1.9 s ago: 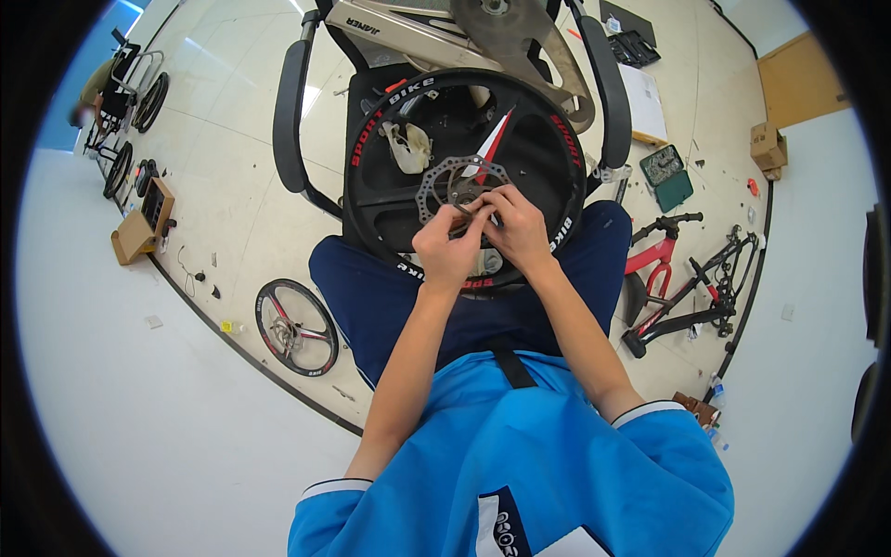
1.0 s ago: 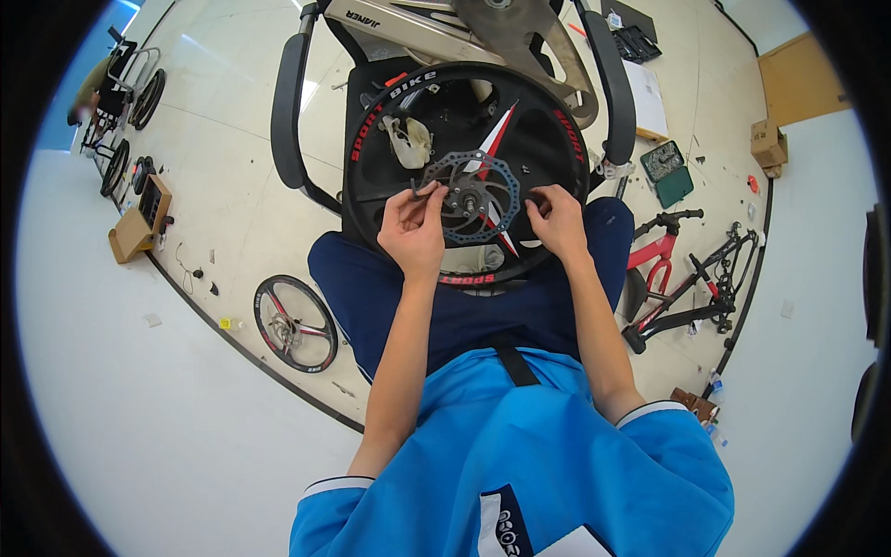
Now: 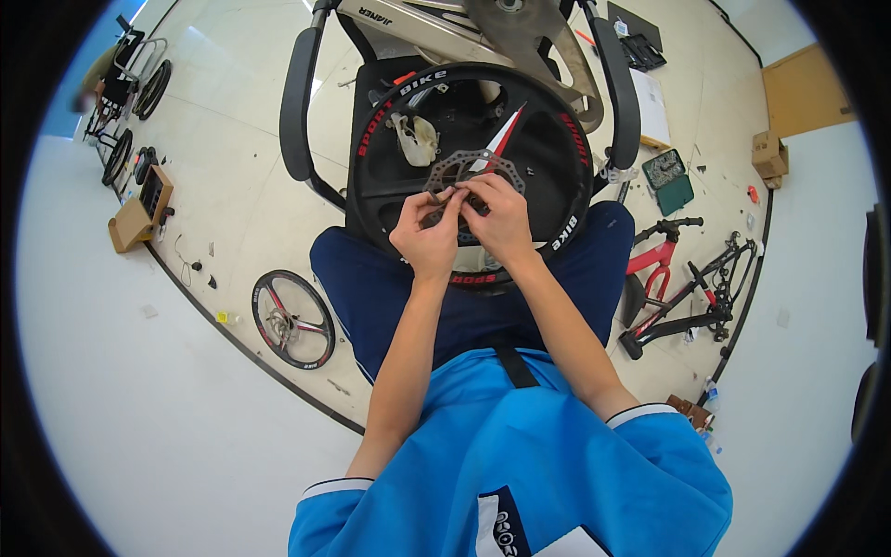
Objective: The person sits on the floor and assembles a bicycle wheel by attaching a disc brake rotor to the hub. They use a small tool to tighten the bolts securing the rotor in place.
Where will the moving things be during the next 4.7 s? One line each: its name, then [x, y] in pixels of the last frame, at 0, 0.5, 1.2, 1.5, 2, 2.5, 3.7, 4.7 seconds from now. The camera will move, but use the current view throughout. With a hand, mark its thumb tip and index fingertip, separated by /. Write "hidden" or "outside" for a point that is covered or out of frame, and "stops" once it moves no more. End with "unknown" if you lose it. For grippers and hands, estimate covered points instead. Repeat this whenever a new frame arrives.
small black hex key: [439, 199] [450, 205] [455, 207] [455, 206] [463, 205] [469, 205] [486, 213] [459, 221]
left hand: [457, 194]/[441, 193] [446, 216]/[439, 197] [449, 224]/[431, 221] [446, 220]/[425, 216] [467, 218]/[449, 231] [472, 210]/[479, 236] [468, 221]/[478, 208] [462, 249]/[462, 232]

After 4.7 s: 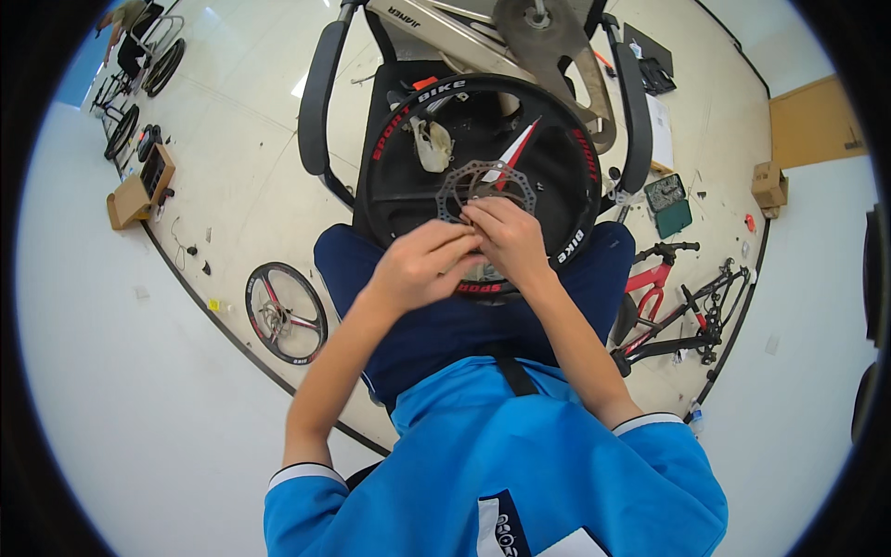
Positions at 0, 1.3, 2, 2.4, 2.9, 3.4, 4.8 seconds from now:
small black hex key: [473, 230] [498, 216] [498, 215] [505, 204] [534, 194] [474, 156] [490, 234]
left hand: [473, 258]/[476, 240] [477, 211]/[481, 202] [476, 206]/[481, 200] [478, 206]/[479, 200] [457, 154]/[458, 151] [479, 165]/[472, 177] [489, 253]/[490, 236]
right hand: [474, 226]/[470, 211] [515, 230]/[514, 218] [511, 231]/[512, 221] [523, 207]/[527, 202] [542, 195]/[531, 195] [467, 147]/[464, 152] [485, 230]/[489, 217]

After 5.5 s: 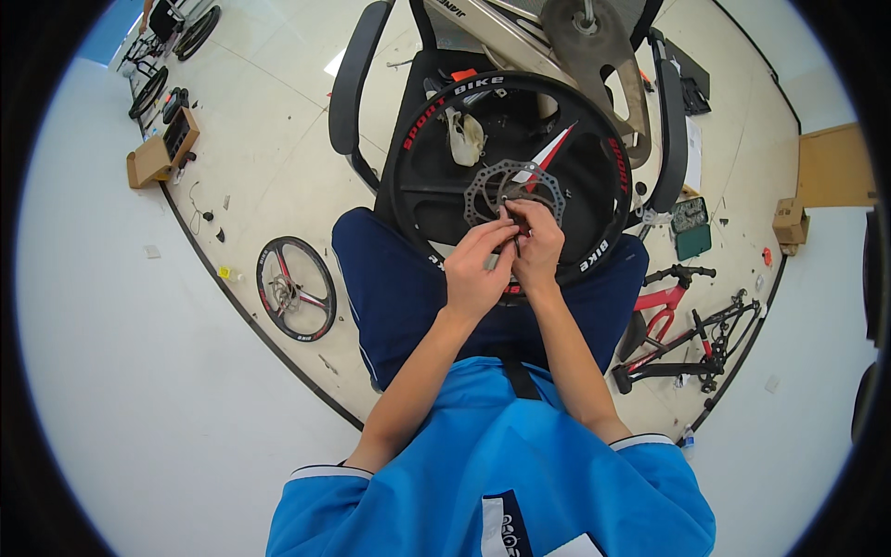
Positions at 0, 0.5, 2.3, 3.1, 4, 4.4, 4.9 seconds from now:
small black hex key: [514, 234] [507, 220] [491, 197] [492, 208] [455, 224] [481, 242] [521, 238]
left hand: [509, 240]/[513, 225] [512, 221]/[509, 204] [497, 203]/[492, 193] [509, 200]/[499, 191] [477, 221]/[471, 217] [492, 240]/[486, 235] [521, 255]/[526, 242]
right hand: [506, 215]/[511, 204] [508, 215]/[509, 196] [498, 205]/[503, 191] [505, 205]/[509, 194] [561, 190]/[565, 184] [555, 235]/[560, 227] [527, 242]/[528, 226]

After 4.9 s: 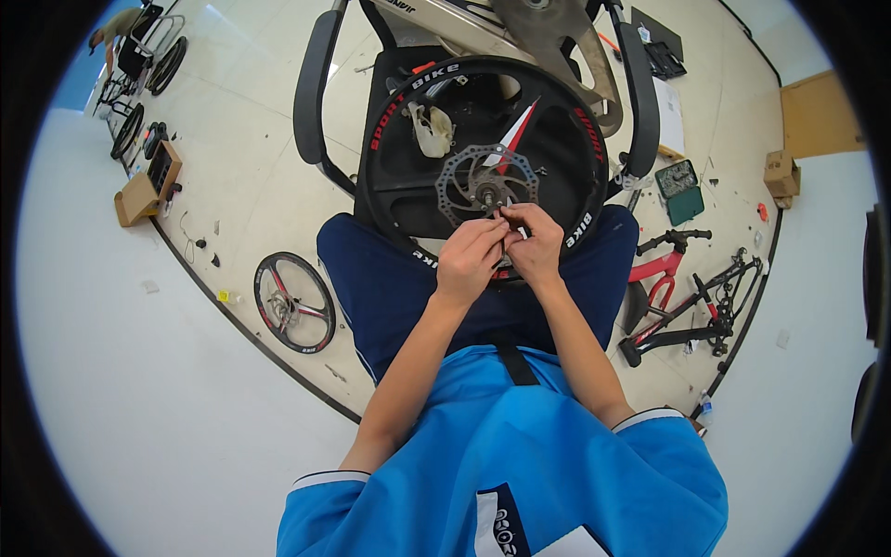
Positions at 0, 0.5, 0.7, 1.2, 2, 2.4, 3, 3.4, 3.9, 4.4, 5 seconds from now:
small black hex key: [500, 223] [509, 226] [505, 231] [503, 240] [518, 230] [530, 221] [501, 229] [504, 242] [504, 235] [499, 240] [458, 229]
small rotor bolt: hidden hidden hidden hidden hidden hidden hidden hidden hidden [499, 211] [561, 183]
left hand: [502, 239]/[504, 226] [504, 232]/[508, 220] [501, 232]/[501, 223] [502, 237]/[511, 227] [513, 231]/[516, 217] [508, 228]/[509, 213] [504, 234]/[499, 224] [509, 238]/[516, 217] [505, 235]/[504, 225] [500, 234]/[500, 224] [471, 223]/[463, 219]
right hand: [508, 225]/[506, 209] [506, 222]/[504, 206] [507, 221]/[501, 202] [507, 225]/[501, 208] [511, 226]/[499, 201] [505, 221]/[502, 202] [504, 218]/[506, 205] [507, 225]/[501, 208] [506, 223]/[506, 206] [503, 222]/[506, 205] [556, 190]/[563, 176]

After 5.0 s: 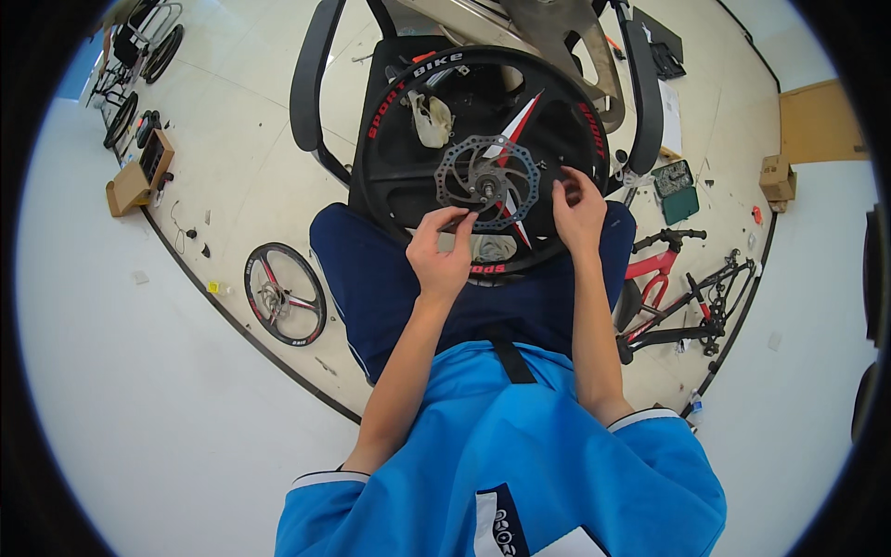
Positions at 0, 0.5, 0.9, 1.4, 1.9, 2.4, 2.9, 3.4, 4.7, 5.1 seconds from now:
small black hex key: [457, 220] [475, 228] [473, 223] [486, 229] [486, 229] [485, 223] [489, 232] [505, 237] [501, 222] [496, 238]
left hand: [470, 215]/[462, 210] [483, 212]/[474, 209] [481, 212]/[474, 206] [477, 221]/[481, 207] [478, 220]/[479, 200] [484, 215]/[478, 205] [484, 219]/[482, 204] [486, 213]/[482, 201] stops
right hand: [556, 184]/[563, 170] [537, 221]/[539, 209] [480, 230]/[486, 206] [488, 230]/[485, 212] [485, 230]/[482, 212] [483, 231]/[490, 216] [483, 223]/[490, 205] [487, 220]/[494, 208] stops

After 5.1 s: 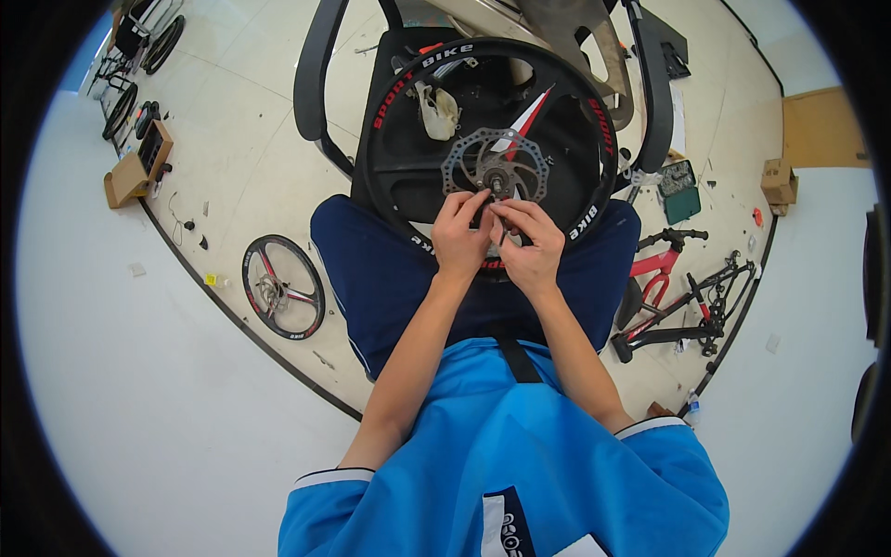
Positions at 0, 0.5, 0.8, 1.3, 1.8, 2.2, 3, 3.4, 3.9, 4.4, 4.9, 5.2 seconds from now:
small black hex key: [503, 233] [567, 214] [599, 221] [636, 249] [563, 217] [504, 203] [472, 213] [483, 209] [483, 208] [499, 217] [494, 221] [484, 207]
small rotor bolt: [493, 196] [490, 198] [513, 183] [542, 165] [557, 161] hidden hidden hidden hidden hidden hidden hidden
left hand: [489, 207]/[484, 191] [490, 198]/[479, 199] [553, 243]/[547, 238] [546, 171]/[539, 172] [515, 233]/[511, 217] [480, 193]/[481, 176] [475, 198]/[475, 185] [479, 203]/[484, 184] [477, 200]/[483, 181] [485, 205]/[479, 189] [484, 202]/[478, 189] [478, 201]/[480, 187]
right hand: [497, 221]/[497, 205] [556, 215]/[557, 205] [588, 221]/[590, 213] [625, 246]/[627, 238] [547, 223]/[552, 214] [493, 203]/[498, 193] [482, 208]/[488, 193] [484, 217]/[488, 198] [489, 213]/[486, 194] [482, 206]/[490, 191] [483, 212]/[486, 190] [484, 213]/[484, 194]

